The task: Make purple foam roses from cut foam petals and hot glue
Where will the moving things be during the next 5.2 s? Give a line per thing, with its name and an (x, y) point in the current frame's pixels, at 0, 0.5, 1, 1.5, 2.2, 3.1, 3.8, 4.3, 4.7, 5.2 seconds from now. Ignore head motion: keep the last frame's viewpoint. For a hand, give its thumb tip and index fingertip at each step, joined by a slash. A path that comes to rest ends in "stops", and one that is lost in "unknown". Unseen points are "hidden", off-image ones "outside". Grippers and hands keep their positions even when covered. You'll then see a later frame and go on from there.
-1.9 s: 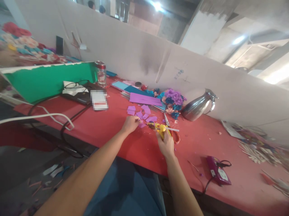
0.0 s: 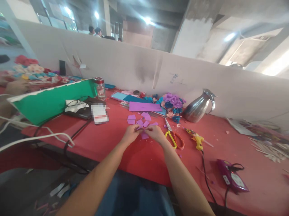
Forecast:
thin wooden stem stick: (140, 128) (144, 121) (146, 125) (144, 124) (145, 125) (146, 127) (147, 127) (149, 130) stops
purple foam petal: (147, 125) (153, 122) (151, 123) stops
left hand: (144, 130)/(142, 130) (146, 123)/(146, 125) (150, 128)/(146, 127) (148, 127)/(143, 122) (147, 126)/(144, 122) (150, 127)/(147, 125) (150, 128)/(147, 128) (148, 126)/(147, 127) (149, 129)/(148, 128) (150, 127)/(148, 127)
right hand: (145, 131)/(144, 133) (157, 120)/(156, 122) (155, 120)/(154, 123) (154, 121)/(153, 123) (152, 122)/(152, 123) (152, 123)/(152, 123) (152, 123)/(151, 123) (152, 123)/(152, 123) (152, 124)/(152, 124) (154, 122)/(153, 122)

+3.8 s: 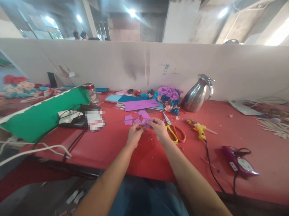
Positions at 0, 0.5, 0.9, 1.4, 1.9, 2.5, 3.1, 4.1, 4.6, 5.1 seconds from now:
thin wooden stem stick: (143, 126) (146, 129) (146, 132) (146, 132) (140, 120) (141, 122) (141, 123) (139, 121) (139, 122) (137, 122)
purple foam petal: (146, 122) (146, 122) (146, 122) (146, 122) (141, 117) (141, 117) (141, 117) (141, 117) (138, 120) (137, 120)
left hand: (146, 127)/(144, 127) (144, 124)/(144, 126) (146, 128)/(145, 126) (146, 126)/(145, 126) (141, 123)/(140, 122) (141, 123)/(140, 123) (142, 124)/(140, 124) (142, 124)/(141, 123) (142, 125)/(139, 126) (141, 126)/(138, 127)
right hand: (147, 121)/(147, 121) (148, 122)/(148, 121) (147, 123)/(148, 123) (149, 120)/(149, 120) (143, 126)/(142, 127) (143, 125)/(141, 125) (143, 125)/(142, 126) (142, 127)/(142, 128) (140, 128)/(140, 129) (140, 128)/(139, 129)

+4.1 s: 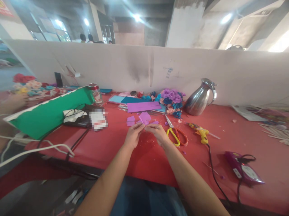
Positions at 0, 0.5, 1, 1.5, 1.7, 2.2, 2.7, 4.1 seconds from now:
left hand: (145, 125)/(144, 125) (144, 127)/(142, 127) (144, 127)/(141, 128) (146, 128)/(143, 130) (147, 129)/(142, 131) (147, 128)/(145, 127) (145, 127)/(142, 128) (145, 127)/(144, 126)
right hand: (144, 128)/(144, 130) (143, 130)/(142, 131) (143, 130)/(142, 130) (143, 131)/(141, 131) (144, 132)/(141, 133) (143, 131)/(140, 130) (143, 131)/(140, 131) (144, 126)/(144, 123)

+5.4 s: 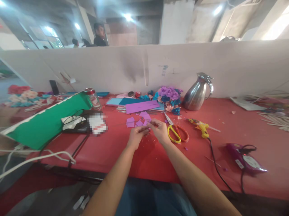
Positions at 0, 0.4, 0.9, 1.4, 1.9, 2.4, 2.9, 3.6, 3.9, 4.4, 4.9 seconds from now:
thin wooden stem stick: (145, 128) (145, 128) (145, 127) (143, 126) (143, 126) (130, 121) (126, 122) (129, 122) (127, 124) (131, 125) (130, 125)
purple foam petal: (148, 126) (148, 126) (147, 125) (146, 123) (146, 124) (132, 119) (128, 121) (129, 120) (128, 122) stops
purple foam petal: hidden hidden hidden hidden hidden (146, 124) (144, 124) (141, 125) (139, 125) (138, 123) (139, 122)
left hand: (150, 130)/(150, 128) (150, 132)/(150, 127) (149, 129)/(149, 128) (146, 127)/(145, 126) (146, 128)/(145, 128) (133, 123)/(132, 123) (130, 122)/(128, 124) (135, 123)/(133, 124) (135, 124)/(133, 124) (138, 126)/(138, 124) (138, 126)/(139, 124)
right hand: (148, 124)/(148, 125) (149, 123)/(148, 125) (148, 122)/(147, 125) (150, 123)/(149, 122) (148, 125)/(146, 124) (151, 127)/(146, 125) (145, 128)/(142, 126) (145, 126)/(142, 124) (143, 127)/(140, 128) (140, 125)/(139, 125) (141, 127)/(138, 126)

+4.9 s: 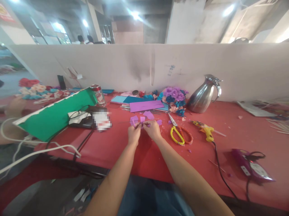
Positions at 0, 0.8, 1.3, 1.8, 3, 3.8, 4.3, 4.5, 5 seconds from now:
scissors with yellow and red handles: (178, 131) (178, 131) (178, 131) (178, 131) hidden (179, 163) (179, 163) (179, 162) (176, 160)
thin wooden stem stick: (134, 124) (133, 123) (133, 123) (133, 123) (129, 123) (139, 127) (139, 127) (139, 127) (142, 130)
purple foam petal: (143, 121) (143, 120) (144, 121) (142, 122) (139, 122) (146, 126) (146, 126) (147, 126) (149, 128)
right hand: (144, 126)/(142, 125) (144, 125)/(143, 125) (146, 122)/(145, 123) (146, 121)/(146, 121) unknown

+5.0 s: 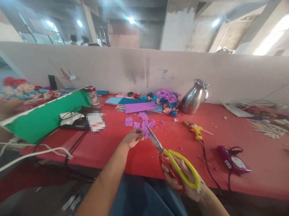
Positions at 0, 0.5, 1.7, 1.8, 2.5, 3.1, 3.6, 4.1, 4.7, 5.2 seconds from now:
yellow hot glue gun: (197, 130) (197, 130) (197, 130) (197, 130) (197, 130) (197, 130) (193, 126) (201, 124) (186, 135) (173, 137)
scissors with yellow and red handles: (168, 157) (168, 155) (175, 132) stops
thin wooden stem stick: (136, 130) (136, 130) (133, 125) (133, 125) (130, 123) (132, 126) (131, 124) (137, 127) (144, 132) (145, 132)
purple foam petal: (143, 128) (144, 128) (138, 123) (138, 124) (145, 123) (146, 122) (145, 129) stops
left hand: (146, 134)/(141, 135) (146, 135)/(142, 137) (139, 127)/(135, 131) (139, 127)/(135, 131) (136, 127)/(133, 123) (142, 126)/(142, 126) (142, 124)/(141, 125) (145, 129)/(147, 129) (149, 138)/(152, 133) (149, 138)/(150, 137)
right hand: (177, 158)/(165, 162) (176, 156)/(168, 163) (144, 127)/(143, 125) (143, 127)/(142, 128) (148, 125)/(147, 125) (143, 128)/(144, 128) (185, 126)/(185, 125) (196, 129)/(201, 128) (179, 139)/(181, 137) (171, 141)/(170, 147)

